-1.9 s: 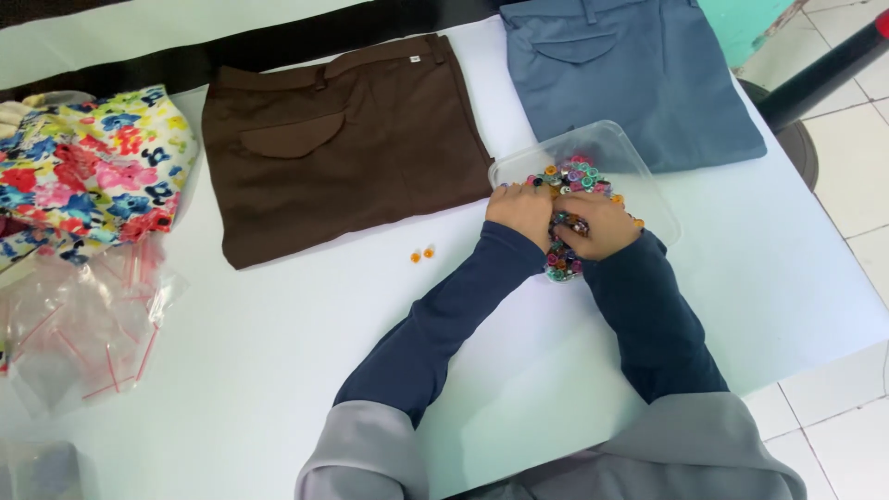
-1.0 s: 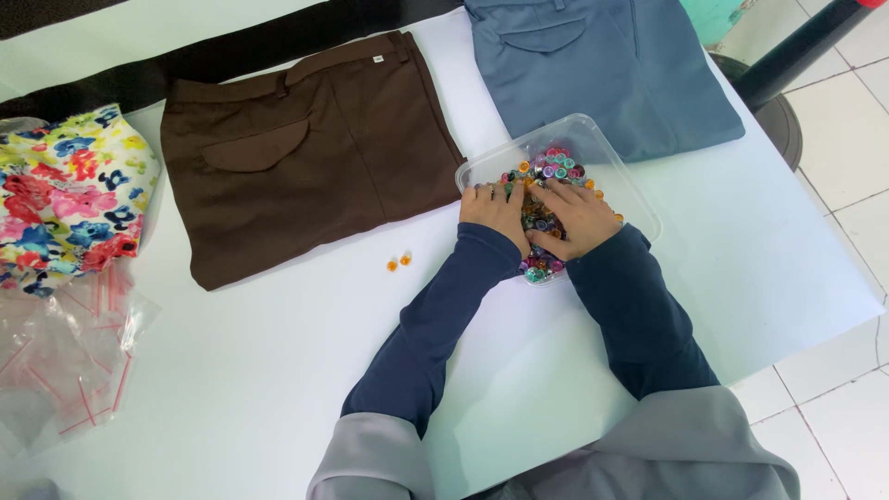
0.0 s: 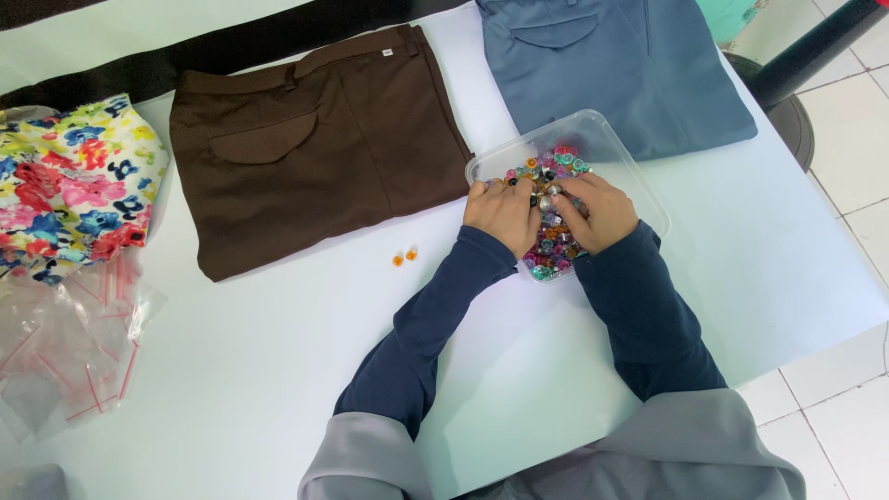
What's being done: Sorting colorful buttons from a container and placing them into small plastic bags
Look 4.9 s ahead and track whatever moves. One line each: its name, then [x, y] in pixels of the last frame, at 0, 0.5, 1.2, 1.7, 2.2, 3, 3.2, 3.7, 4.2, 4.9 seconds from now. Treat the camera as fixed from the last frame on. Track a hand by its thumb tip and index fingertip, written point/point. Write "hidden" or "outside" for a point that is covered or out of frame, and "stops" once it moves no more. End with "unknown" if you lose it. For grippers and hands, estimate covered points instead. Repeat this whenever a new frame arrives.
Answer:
orange button: hidden hidden hidden hidden [395, 280] [378, 261] [375, 261] [376, 265] [370, 264] [370, 260]
left hand: [539, 207]/[526, 198] [543, 208]/[531, 203] [548, 205]/[543, 190] [536, 232]/[541, 216] [398, 284]/[397, 279] [380, 269]/[379, 255] [378, 270]/[378, 253] [378, 271]/[370, 244] [374, 271]/[365, 246] [374, 268]/[374, 255]
right hand: [553, 195]/[552, 183] [564, 199]/[548, 185] [550, 192]/[559, 209] [534, 228]/[539, 224] [413, 292]/[408, 274] [417, 253]/[409, 241] [407, 262]/[399, 242] [394, 265]/[391, 254] [394, 264]/[391, 251] [420, 254]/[408, 244]

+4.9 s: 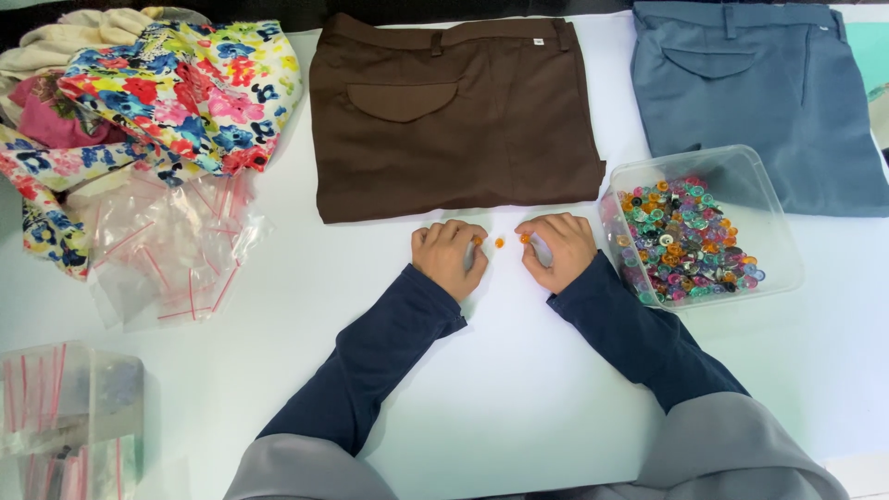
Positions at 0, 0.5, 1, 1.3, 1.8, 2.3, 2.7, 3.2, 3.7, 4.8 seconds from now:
left hand: [478, 249]/[482, 237] [479, 254]/[482, 244] [483, 253]/[485, 225] [553, 283]/[558, 265] [671, 272]/[668, 234] [658, 247]/[648, 240] [657, 233]/[659, 225] [676, 237]/[685, 211] [686, 235]/[695, 220] [505, 285]/[505, 284]
right hand: [527, 247]/[519, 235] [529, 246]/[520, 227] [524, 263]/[518, 244] [570, 357]/[573, 335] [693, 225]/[684, 211] [663, 258]/[671, 219] [685, 234]/[686, 203] [695, 228]/[700, 199] [684, 223]/[695, 217] [534, 289]/[531, 271]

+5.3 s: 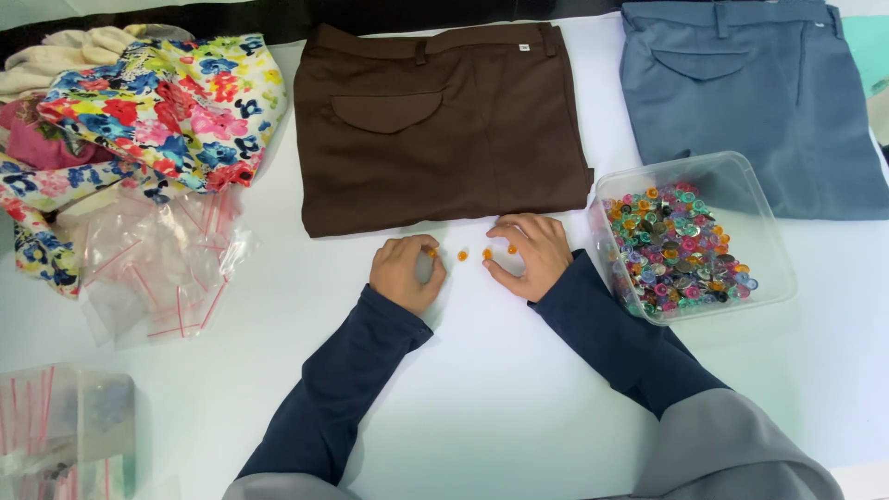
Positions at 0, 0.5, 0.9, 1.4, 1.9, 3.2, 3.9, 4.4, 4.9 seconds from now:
left hand: [435, 260]/[434, 249] [435, 266]/[435, 254] [438, 267]/[437, 255] [436, 266]/[438, 255] [438, 266]/[438, 254] [661, 270]/[659, 244] [635, 272]/[630, 261] [653, 250]/[639, 247] [664, 253]/[653, 239]
right hand: [487, 262]/[489, 236] [491, 260]/[489, 247] [491, 261]/[489, 248] [511, 257]/[502, 241] [513, 256]/[505, 239] [710, 240]/[696, 212] [648, 265]/[650, 236] [690, 239]/[690, 220] [701, 238]/[706, 218]

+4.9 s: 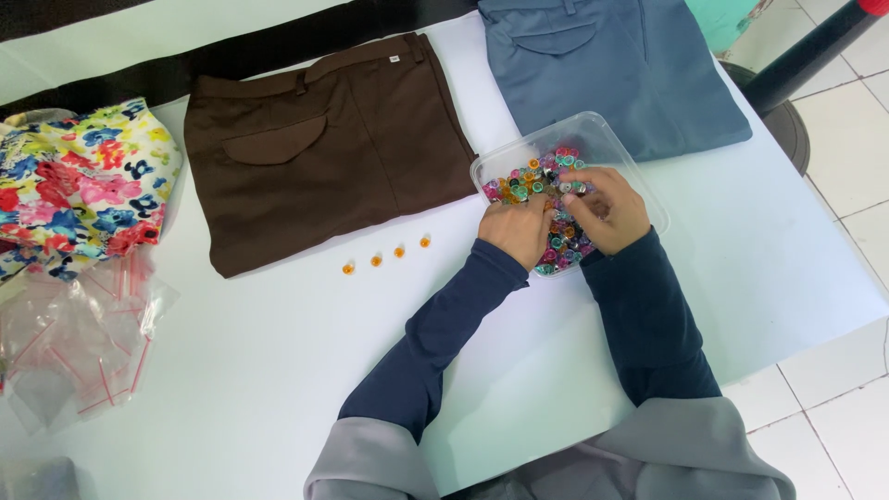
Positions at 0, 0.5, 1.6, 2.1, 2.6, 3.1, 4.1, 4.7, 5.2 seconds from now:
left hand: [550, 214]/[541, 204] [555, 220]/[553, 198] [534, 224]/[536, 218] [422, 327]/[421, 335] [325, 281]/[318, 277] [320, 281]/[315, 270] [347, 281]/[332, 259] [344, 276]/[338, 265] [380, 297]/[377, 277]
right hand: [569, 193]/[567, 174] [559, 209]/[562, 190] [530, 222]/[537, 219] [424, 329]/[432, 303] [345, 271]/[348, 245] [367, 262]/[367, 250] [392, 256]/[390, 248] [394, 252]/[394, 245] [409, 271]/[411, 243]

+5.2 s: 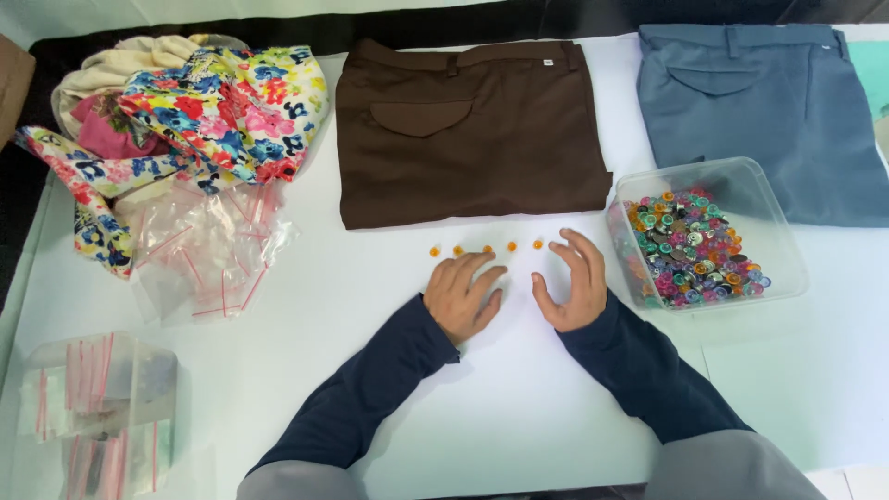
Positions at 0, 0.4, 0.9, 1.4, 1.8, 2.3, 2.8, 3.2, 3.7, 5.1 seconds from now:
left hand: [499, 288]/[504, 268] [637, 293]/[654, 277] [674, 273]/[680, 232] [659, 293]/[660, 251] [664, 273]/[657, 259] [679, 256]/[677, 247] [693, 250]/[695, 235] [704, 263]/[716, 217] [699, 258]/[700, 241] [559, 307]/[559, 311]
right hand: [536, 271]/[551, 244] [665, 280]/[689, 277] [688, 264]/[713, 218] [661, 273]/[678, 228] [684, 261]/[683, 231] [702, 256]/[689, 226] [712, 244]/[721, 210] [740, 234]/[751, 197] [715, 236]/[749, 193] [573, 306]/[571, 309]

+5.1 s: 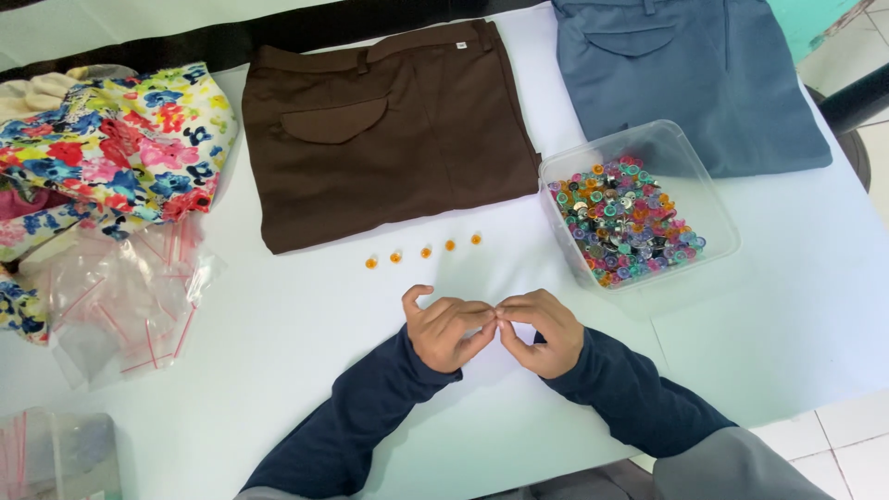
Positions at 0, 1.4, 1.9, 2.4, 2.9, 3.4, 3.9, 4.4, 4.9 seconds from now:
orange button: [496, 314] [442, 272] stops
left hand: [490, 312]/[490, 317] [443, 285]/[439, 265] [545, 276]/[544, 253] [579, 202]/[580, 197] [569, 212]/[573, 199] [582, 209]/[590, 178] [598, 200]/[598, 183] [604, 196]/[607, 185] [607, 189]/[612, 171]
right hand: [500, 312]/[498, 315] [461, 278]/[457, 270] [595, 201]/[593, 189] [580, 222]/[584, 180] [595, 215]/[599, 194] [609, 190]/[614, 177] [603, 189]/[611, 198] [609, 179]/[620, 202] [615, 175]/[619, 175]

